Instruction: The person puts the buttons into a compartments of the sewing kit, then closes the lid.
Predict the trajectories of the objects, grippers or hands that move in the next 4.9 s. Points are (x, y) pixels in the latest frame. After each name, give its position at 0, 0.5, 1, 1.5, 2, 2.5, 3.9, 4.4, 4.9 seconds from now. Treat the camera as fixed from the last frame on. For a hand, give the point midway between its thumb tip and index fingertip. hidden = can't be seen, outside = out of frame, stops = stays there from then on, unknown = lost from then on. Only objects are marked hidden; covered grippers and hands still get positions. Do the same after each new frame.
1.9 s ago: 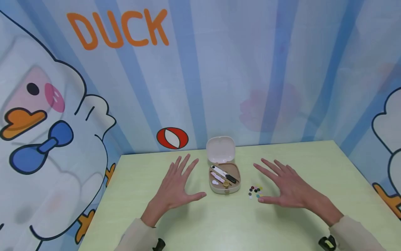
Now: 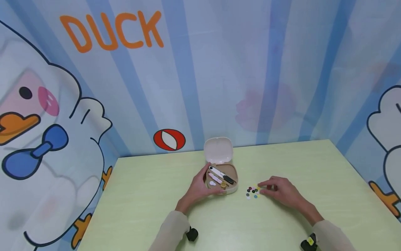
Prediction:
yellow button: (259, 188) (256, 188) (259, 189) (255, 184) (240, 176) (234, 176) stops
right hand: (255, 184) (253, 184) (254, 185) (251, 180) (237, 173) (231, 172) (250, 177) (250, 181) (250, 181)

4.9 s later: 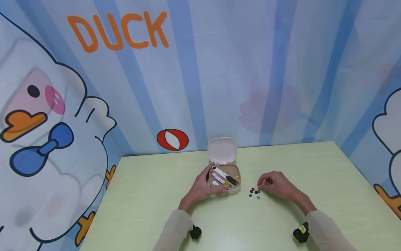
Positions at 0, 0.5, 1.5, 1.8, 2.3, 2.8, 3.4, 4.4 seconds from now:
pale yellow button: (258, 186) (252, 181) (237, 173) stops
right hand: (253, 182) (247, 176) (233, 169) (232, 169) (239, 169) (251, 180) (255, 185) (254, 188)

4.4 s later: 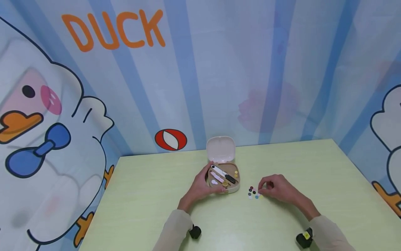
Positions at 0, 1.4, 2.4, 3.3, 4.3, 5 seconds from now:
dark gray button: (259, 191) (234, 173) stops
right hand: (254, 186) (231, 169) (230, 165) (251, 185) (255, 192) (257, 193)

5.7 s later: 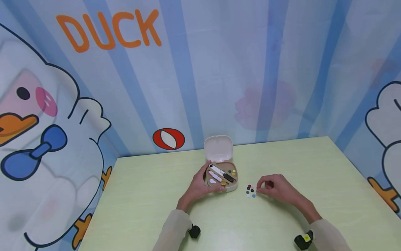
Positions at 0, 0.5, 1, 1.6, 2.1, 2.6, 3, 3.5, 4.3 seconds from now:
light yellow button: (257, 190) (245, 179) (235, 173) (232, 169) stops
right hand: (252, 185) (242, 176) (232, 169) (229, 166) (228, 163) (236, 168) (246, 177) (251, 188) (250, 190)

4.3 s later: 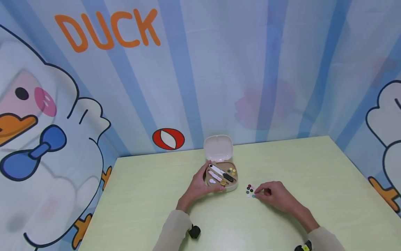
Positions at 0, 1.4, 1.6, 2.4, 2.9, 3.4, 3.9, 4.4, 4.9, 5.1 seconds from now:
cream white button: (254, 193) (243, 174) (240, 171) (234, 167) stops
right hand: (250, 190) (240, 171) (235, 169) (231, 164) (229, 164) (228, 163) (235, 165) (246, 178) (247, 183) (247, 183)

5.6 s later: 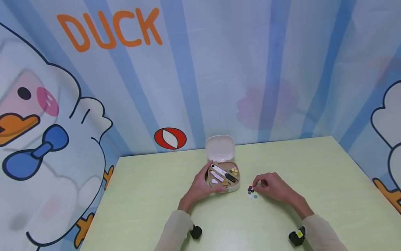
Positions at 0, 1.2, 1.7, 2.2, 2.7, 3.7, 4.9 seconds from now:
pink button: (253, 186) (233, 170) stops
right hand: (249, 183) (230, 167) (229, 167) (239, 169) (247, 181) (250, 192) (250, 190)

